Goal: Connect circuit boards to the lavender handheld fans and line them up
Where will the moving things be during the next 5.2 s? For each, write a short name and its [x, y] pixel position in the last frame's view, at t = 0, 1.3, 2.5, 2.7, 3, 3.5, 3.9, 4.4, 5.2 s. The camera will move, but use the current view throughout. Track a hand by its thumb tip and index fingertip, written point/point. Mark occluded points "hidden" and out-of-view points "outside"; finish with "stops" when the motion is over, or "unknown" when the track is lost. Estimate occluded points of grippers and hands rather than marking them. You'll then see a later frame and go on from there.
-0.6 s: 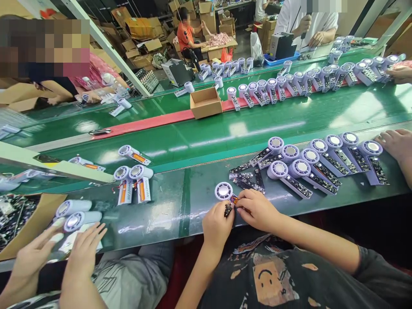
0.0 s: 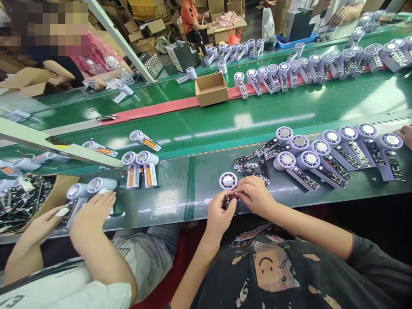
narrow black circuit board: [227, 201] [205, 197] [219, 201] [220, 202] [222, 201] [221, 201] [215, 198] [217, 193] [218, 198]
left hand: [234, 199]/[233, 195] [201, 198]/[195, 192] [225, 199]/[225, 196] [224, 200]/[227, 196] [224, 202]/[228, 194] [225, 199]/[228, 192] [223, 195]/[219, 186] [227, 191]/[220, 185] [222, 194]/[224, 189]
right hand: [235, 192]/[234, 192] [236, 193]/[233, 195] [227, 195]/[230, 199] [227, 195]/[230, 199] [227, 196]/[229, 198] [227, 192]/[228, 195] [227, 190]/[227, 194] stops

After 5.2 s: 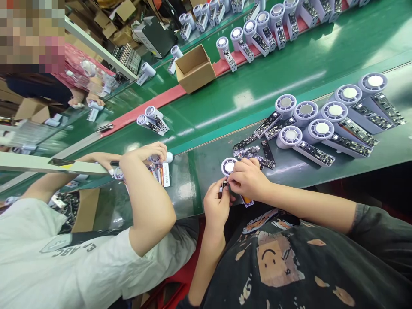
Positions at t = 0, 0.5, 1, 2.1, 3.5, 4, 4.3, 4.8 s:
narrow black circuit board: [222, 189] [225, 189] [223, 190] [231, 191] [227, 186] stops
left hand: [226, 185]/[228, 179] [228, 187]/[230, 179] [226, 189]/[226, 179] [233, 192]/[234, 180] [235, 186]/[229, 180] [234, 184]/[231, 179] stops
right hand: [228, 179]/[231, 183] [229, 180]/[230, 183] [244, 185]/[237, 186] [239, 183]/[233, 184] [236, 183]/[234, 181] stops

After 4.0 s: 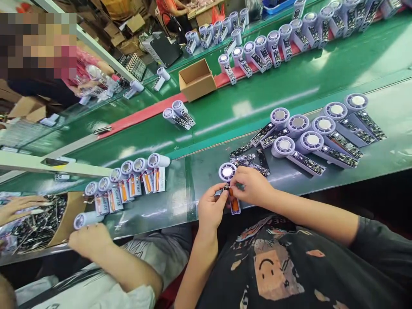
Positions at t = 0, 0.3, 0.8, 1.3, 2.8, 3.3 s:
left hand: [230, 189]/[227, 184] [230, 189]/[226, 184] [228, 187]/[228, 189] [225, 187]/[220, 186] [221, 193]/[221, 186] [224, 189]/[226, 191]
right hand: [232, 185]/[232, 187] [232, 183]/[234, 186] [231, 186]/[229, 187] [231, 184]/[231, 190] [232, 184]/[225, 182] [230, 188]/[228, 191]

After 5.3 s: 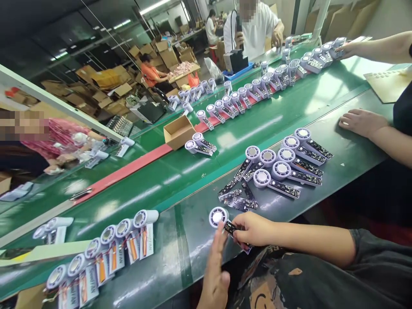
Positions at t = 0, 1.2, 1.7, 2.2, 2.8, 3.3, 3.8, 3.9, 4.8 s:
narrow black circuit board: [234, 232] [234, 227] [234, 225] [236, 230] [237, 226] [238, 221] stops
left hand: [224, 255]/[219, 230] [222, 233]/[223, 231] [224, 234]/[223, 230] [223, 234]/[221, 230] [215, 234]/[219, 232] [224, 238]/[226, 223] [225, 239]/[223, 224] [225, 238]/[223, 224] [222, 229]/[220, 211]
right hand: [234, 237]/[237, 238] [233, 232]/[239, 230] [233, 231]/[233, 222] [236, 236]/[230, 224] [236, 231]/[229, 224] [237, 224]/[228, 219] [239, 223]/[230, 218] [240, 225]/[230, 220] [243, 224]/[233, 221]

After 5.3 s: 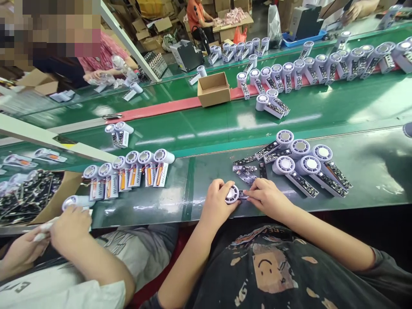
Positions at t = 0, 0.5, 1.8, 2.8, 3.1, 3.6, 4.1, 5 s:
lavender handheld fan with orange battery: [236, 195] [242, 198] [241, 198] [234, 199] [240, 178] [247, 155] [239, 158] [242, 158]
narrow black circuit board: [247, 195] [255, 199] [250, 197] [247, 200] [250, 190] [249, 169] stops
left hand: [235, 201]/[234, 185] [242, 199]/[244, 195] [242, 199]/[245, 194] [230, 203]/[228, 184] [232, 185]/[220, 161] [244, 163]/[241, 150] [240, 161]/[234, 151] [243, 166]/[234, 151]
right hand: [247, 199]/[242, 194] [257, 202]/[254, 193] [252, 208]/[246, 198] [250, 205]/[245, 193] [244, 191]/[242, 192] [244, 168]/[243, 162] [238, 164]/[237, 162] [241, 163]/[240, 166]

